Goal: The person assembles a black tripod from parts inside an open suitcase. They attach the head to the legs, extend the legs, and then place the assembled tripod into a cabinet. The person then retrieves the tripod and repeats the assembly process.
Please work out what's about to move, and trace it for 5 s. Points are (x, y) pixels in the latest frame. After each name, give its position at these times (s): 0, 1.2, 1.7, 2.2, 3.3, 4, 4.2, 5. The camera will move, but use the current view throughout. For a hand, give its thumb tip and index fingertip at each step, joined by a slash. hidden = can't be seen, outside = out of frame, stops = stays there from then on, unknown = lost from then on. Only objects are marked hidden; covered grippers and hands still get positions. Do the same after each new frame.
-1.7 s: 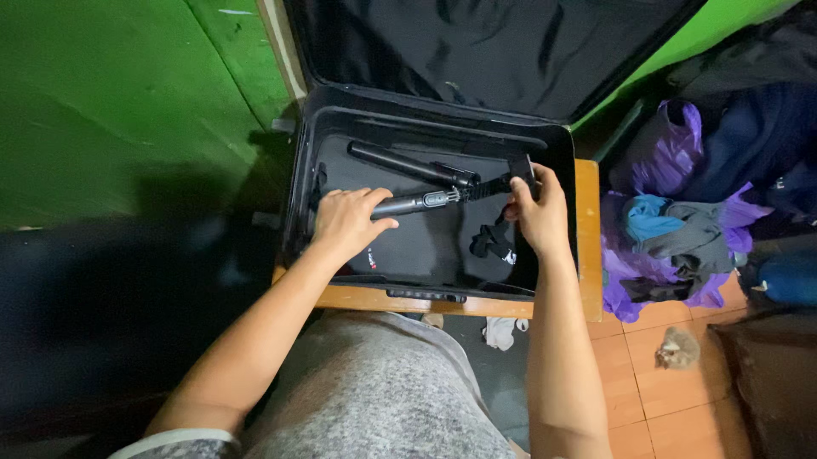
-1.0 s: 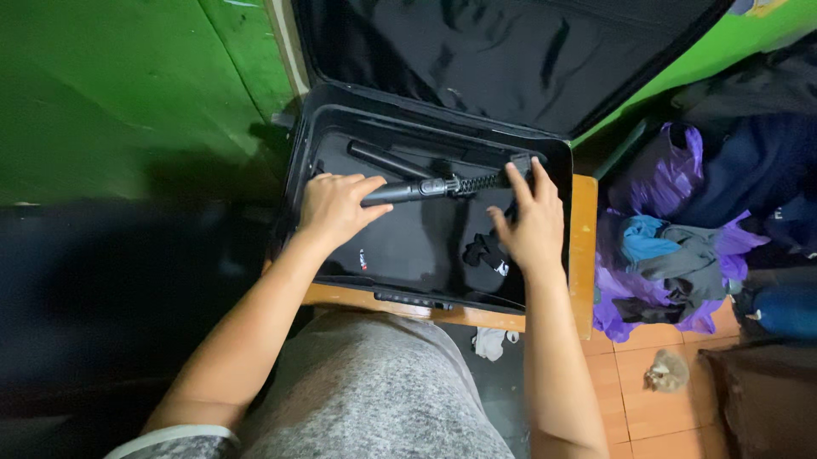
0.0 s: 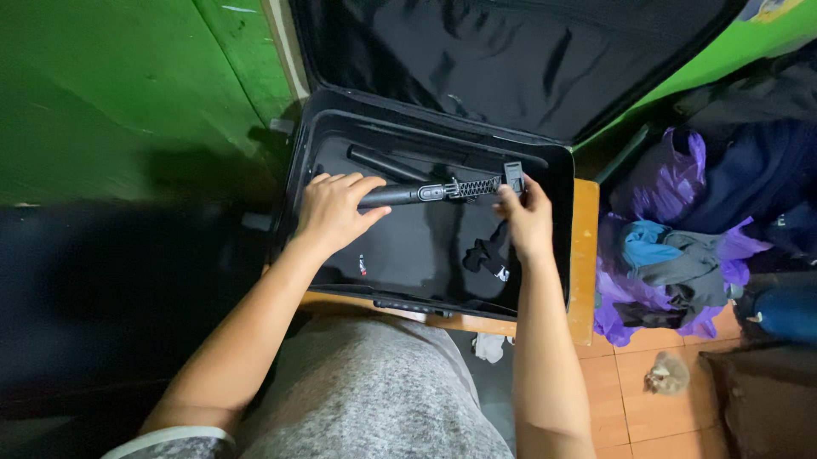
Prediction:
black folding selfie-stick tripod with phone clamp: (431, 193) (441, 190) (442, 197) (447, 198) (450, 181) (440, 166) (444, 161) (450, 175)
left hand: (386, 213)/(379, 186) (404, 215)/(391, 190) (408, 224)/(394, 201) (416, 227)/(397, 214) (404, 211)/(405, 183) (408, 199)/(403, 171) (415, 205)/(405, 178) (436, 244)/(424, 211)
right hand: (501, 187)/(511, 172) (529, 165)/(532, 152) (531, 169)/(534, 152) (537, 168)/(546, 145) (544, 165)/(561, 143) (498, 174)/(560, 142) (467, 180)/(467, 164) (460, 173)/(451, 183)

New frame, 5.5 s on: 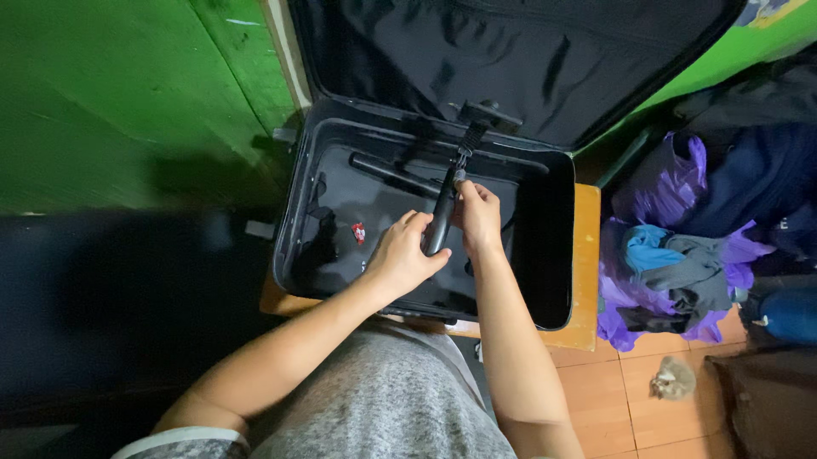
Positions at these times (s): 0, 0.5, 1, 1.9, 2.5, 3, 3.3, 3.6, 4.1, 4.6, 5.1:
black folding selfie-stick tripod with phone clamp: (452, 186) (451, 181) (450, 181) (427, 189) (441, 192) (450, 219) (462, 235) (467, 240) (462, 251) (426, 241) (405, 245)
left hand: (447, 252)/(431, 217) (440, 246)/(427, 217) (437, 241)/(425, 213) (422, 228)/(414, 197) (433, 227)/(424, 198) (425, 218)/(438, 212) (443, 248)/(440, 222) (466, 256)/(457, 228) (459, 269)/(445, 247) (416, 257)/(405, 246) (389, 248)/(384, 257)
right hand: (463, 180)/(457, 192) (467, 178)/(453, 190) (491, 161)/(521, 142) (477, 197)/(463, 156) (460, 240)/(439, 195) (480, 236)/(498, 182) (498, 247)/(499, 222) (491, 250)/(490, 214) (482, 249)/(494, 210) (443, 268)/(446, 208) (409, 278)/(419, 216)

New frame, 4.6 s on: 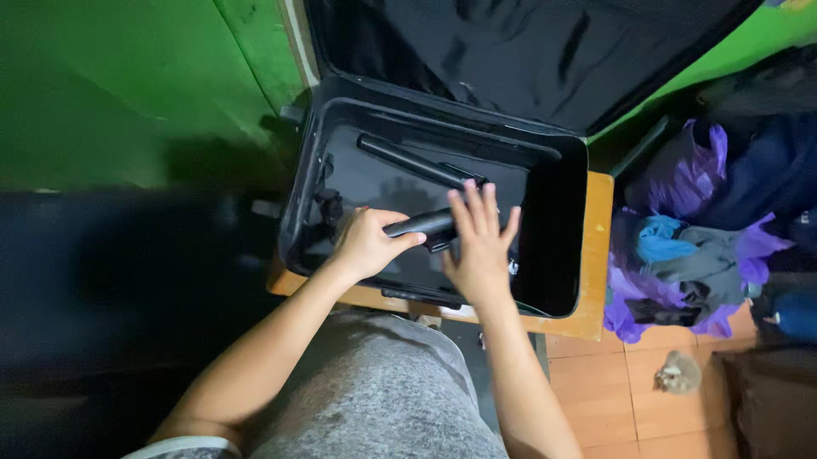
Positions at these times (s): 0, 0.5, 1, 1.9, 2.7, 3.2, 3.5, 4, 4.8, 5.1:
black folding selfie-stick tripod with phone clamp: (430, 224) (409, 228) (402, 233) (437, 219) (430, 209) (412, 204) (393, 219) (381, 228) (440, 232) (441, 230)
left hand: (420, 241)/(408, 229) (392, 231)/(388, 240) (382, 225)/(389, 215) (436, 249)/(402, 216) (402, 236)/(405, 207) (397, 243)/(389, 181) (353, 229)/(358, 176) (347, 238)/(353, 214) (412, 248)/(415, 223) (416, 252)/(411, 227)
right hand: (447, 252)/(451, 191) (412, 261)/(423, 198) (386, 257)/(412, 211) (464, 235)/(468, 193) (452, 221)/(455, 189) (421, 227)/(436, 196) (409, 241)/(421, 214) (388, 254)/(398, 208) (453, 267)/(465, 220) (456, 267)/(468, 222)

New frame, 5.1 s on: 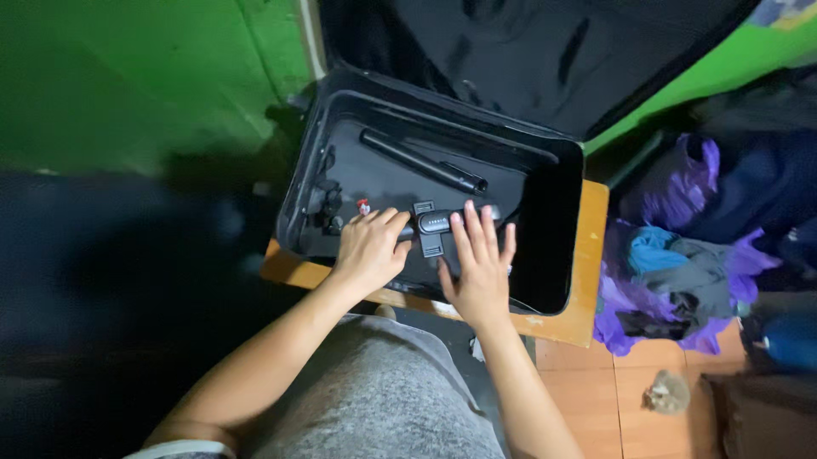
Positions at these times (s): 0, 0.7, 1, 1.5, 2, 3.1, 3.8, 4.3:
black folding selfie-stick tripod with phone clamp: (434, 223) (404, 229) (393, 214) (358, 187) (305, 167) (232, 135) (91, 112) outside
left hand: (408, 243)/(405, 218) (383, 252)/(376, 224) (373, 241)/(366, 216) (330, 213)/(326, 184) (269, 181)/(265, 152) (198, 157)/(190, 135) (73, 143)/(56, 144) outside
right hand: (447, 261)/(461, 214) (425, 250)/(424, 208) (416, 238)/(416, 193) (382, 200)/(390, 152) (335, 180)/(346, 144) (265, 153)/(257, 114) (133, 135)/(87, 54) outside

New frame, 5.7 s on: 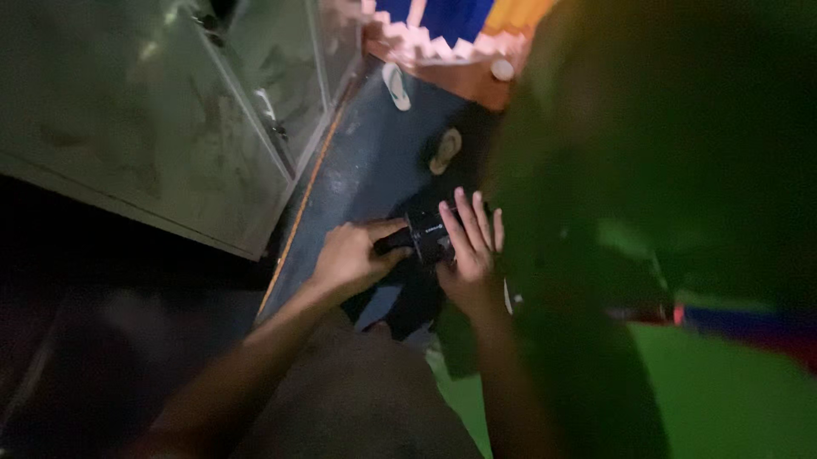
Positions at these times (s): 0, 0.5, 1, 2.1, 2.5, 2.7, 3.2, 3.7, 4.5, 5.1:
black folding selfie-stick tripod with phone clamp: (428, 233) (417, 143) (411, 37) outside outside outside outside outside outside hidden
left hand: (409, 257)/(411, 219) (399, 165)/(393, 144) (381, 47)/(380, 23) outside outside outside outside outside outside outside
right hand: (450, 255)/(444, 205) (441, 147)/(436, 91) (436, 53)/(436, 14) outside outside outside outside outside outside outside

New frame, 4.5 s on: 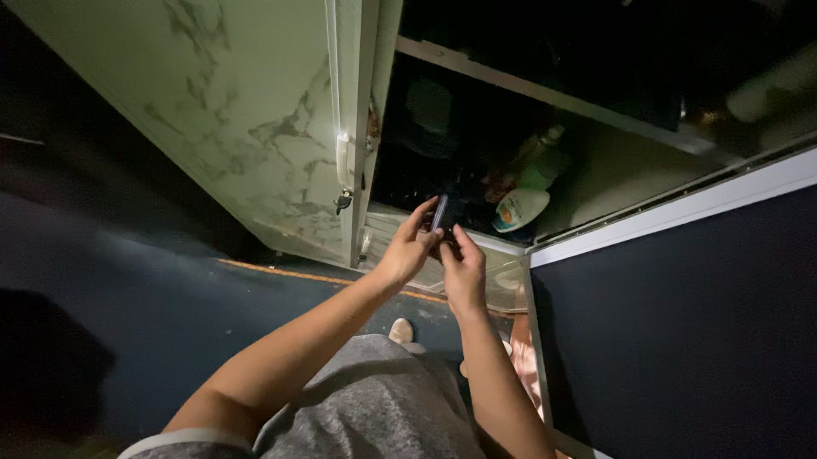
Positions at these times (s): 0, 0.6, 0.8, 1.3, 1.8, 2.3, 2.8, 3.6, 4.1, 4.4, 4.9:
left hand: (440, 232)/(438, 201) (409, 230)/(402, 202) (401, 232)/(395, 204) (396, 230)/(391, 192) (396, 251)/(385, 208) (389, 286)/(373, 242) (336, 324)/(301, 284) (63, 339)/outside outside outside outside
right hand: (442, 240)/(450, 221) (458, 148)/(461, 136) (444, 144)/(466, 125) (443, 174)/(468, 156) (422, 266)/(454, 236) (409, 301)/(436, 263) (370, 316)/(387, 269) (114, 319)/(99, 257) outside outside outside

